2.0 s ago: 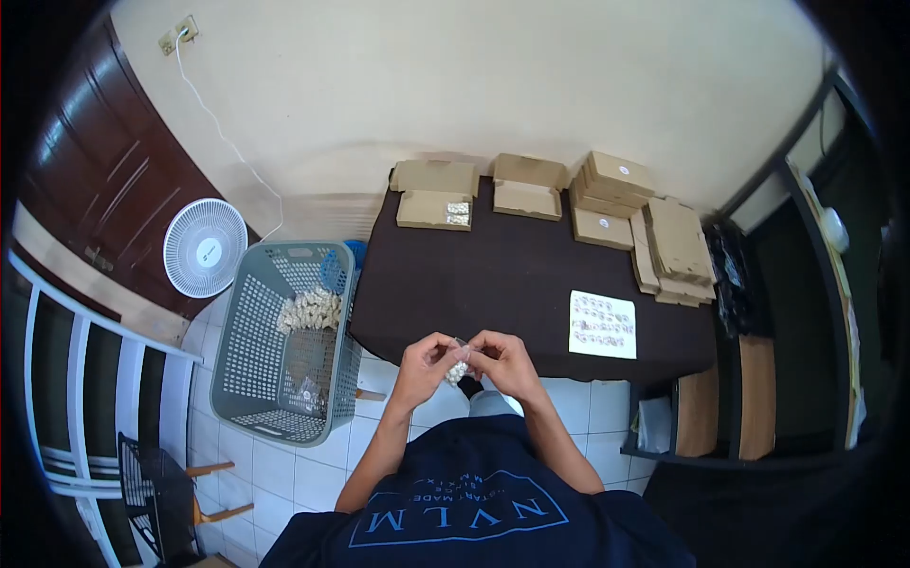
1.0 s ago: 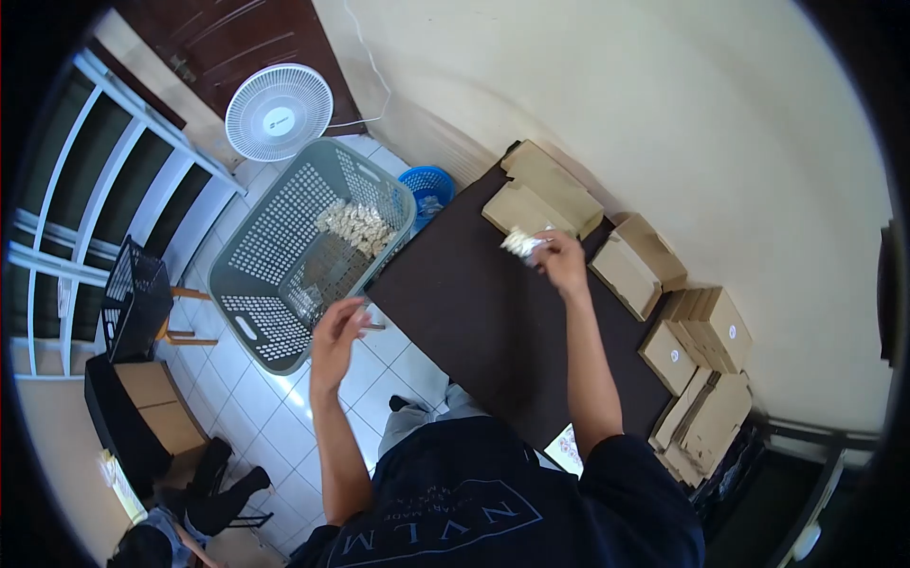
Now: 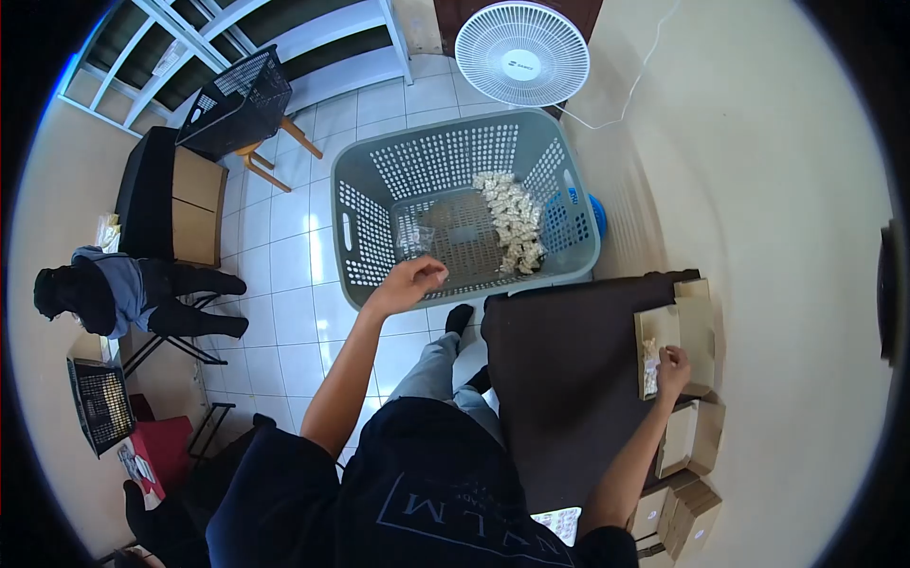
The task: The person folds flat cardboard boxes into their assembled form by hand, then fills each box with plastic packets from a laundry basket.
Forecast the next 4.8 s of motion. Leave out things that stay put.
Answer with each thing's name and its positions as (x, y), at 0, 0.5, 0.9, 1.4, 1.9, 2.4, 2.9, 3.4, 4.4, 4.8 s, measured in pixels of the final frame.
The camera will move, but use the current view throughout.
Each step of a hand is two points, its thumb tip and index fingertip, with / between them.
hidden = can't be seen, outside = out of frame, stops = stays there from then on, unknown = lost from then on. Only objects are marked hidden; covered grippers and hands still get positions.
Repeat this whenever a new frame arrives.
small clear packet of white pieces: hidden hidden hidden (491, 205) (517, 260) (529, 419) (533, 437) (661, 372) (662, 348) (662, 346)
left hand: (442, 276)/(443, 275) (482, 216)/(480, 214) (498, 211)/(497, 201) (489, 212)/(488, 206) (491, 270)/(498, 251) (541, 408)/(542, 403) (541, 421)/(539, 420) (498, 368)/(499, 360) (461, 243)/(461, 242) (490, 240)/(489, 239)
right hand: (662, 351)/(667, 349) (554, 369)/(552, 371) (543, 426)/(540, 426) (556, 401)/(553, 403) (537, 274)/(538, 265) (543, 413)/(540, 410) (550, 440)/(548, 434) (671, 378)/(671, 374) (667, 341)/(668, 342) (661, 358)/(661, 361)

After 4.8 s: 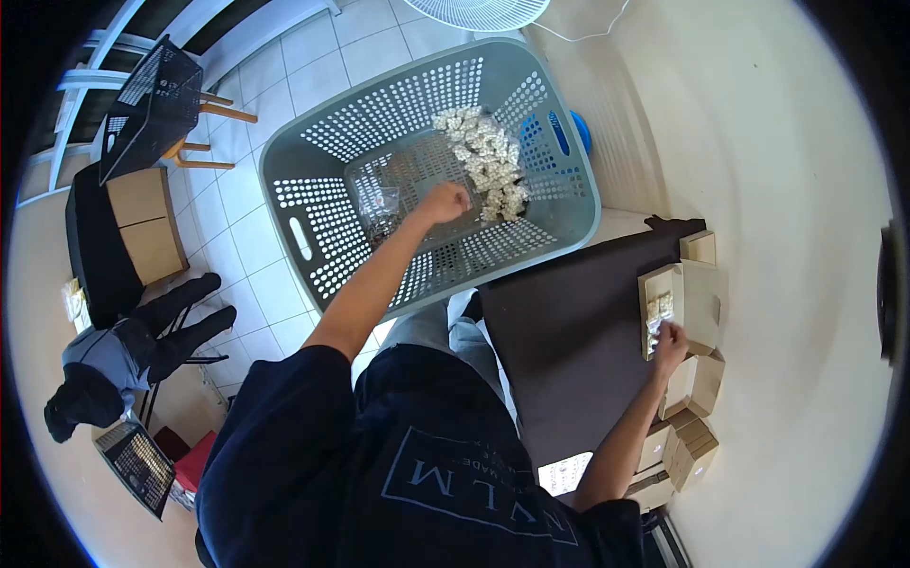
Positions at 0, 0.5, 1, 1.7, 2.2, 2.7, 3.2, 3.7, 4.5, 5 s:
small clear packet of white pieces: hidden (518, 193) (520, 191) (541, 364) (549, 435) (542, 448) (534, 447) (521, 442) (525, 438) (531, 436)
left hand: (467, 204)/(466, 201) (523, 205)/(510, 188) (518, 202)/(512, 187) (537, 344)/(561, 340) (551, 426)/(561, 414) (545, 432)/(548, 426) (538, 429)/(539, 423) (531, 427)/(535, 422) (536, 427)/(530, 424) (540, 428)/(542, 422)
right hand: (665, 323)/(664, 324) (574, 403)/(569, 406) (579, 401)/(575, 402) (546, 393)/(558, 370) (538, 441)/(541, 431) (538, 448)/(538, 439) (540, 447)/(540, 438) (542, 437)/(538, 434) (534, 439)/(536, 437) (533, 432)/(536, 429)

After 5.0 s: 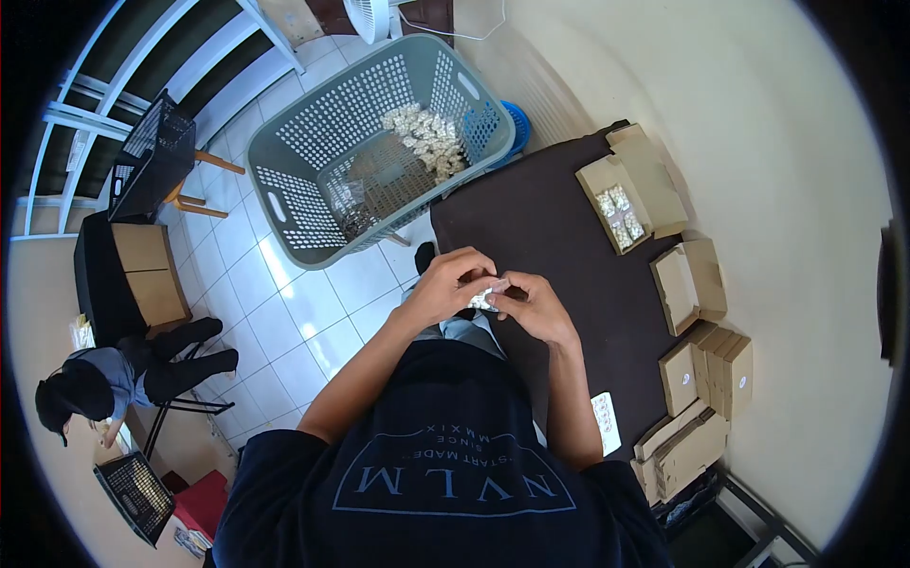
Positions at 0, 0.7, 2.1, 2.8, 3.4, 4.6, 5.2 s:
small clear packet of white pieces: (485, 295) (605, 184) (593, 181) stops
small clear packet of white pieces: hidden hidden hidden (428, 123) (476, 239) (496, 302) (510, 295)
left hand: (491, 282)/(491, 274) (395, 196)/(395, 188) (446, 152)/(443, 141) (411, 130)/(412, 125) (475, 230)/(475, 213) (502, 285)/(502, 287) (516, 278)/(515, 276)
right hand: (490, 298)/(495, 298) (609, 189)/(618, 188) (534, 294)/(534, 300) (518, 203)/(519, 199) (486, 232)/(483, 227) (509, 300)/(512, 304) (520, 293)/(524, 282)

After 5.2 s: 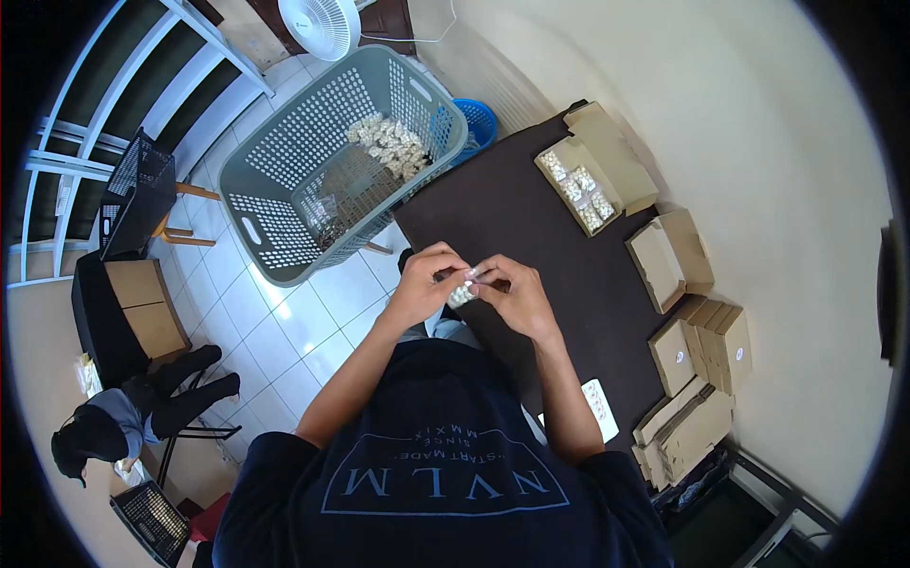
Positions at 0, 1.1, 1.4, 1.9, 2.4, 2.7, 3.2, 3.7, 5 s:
small clear packet of white pieces: (464, 290) (570, 157) stops
small clear packet of white pieces: hidden hidden hidden hidden (412, 200) (390, 174) (411, 161) (490, 218) (460, 297)
left hand: (468, 272)/(468, 271) (329, 228)/(331, 230) (337, 171)/(339, 175) (396, 189)/(397, 186) (412, 200)/(410, 203) (378, 178)/(380, 178) (392, 188)/(390, 178) (477, 228)/(479, 200) (465, 276)/(458, 282)
right hand: (474, 287)/(477, 275) (582, 164)/(585, 159) (578, 163)/(580, 160) (578, 185)/(584, 185) (517, 253)/(518, 258) (508, 222)/(508, 226) (416, 171)/(411, 167) (482, 230)/(496, 217) (473, 285)/(477, 291)

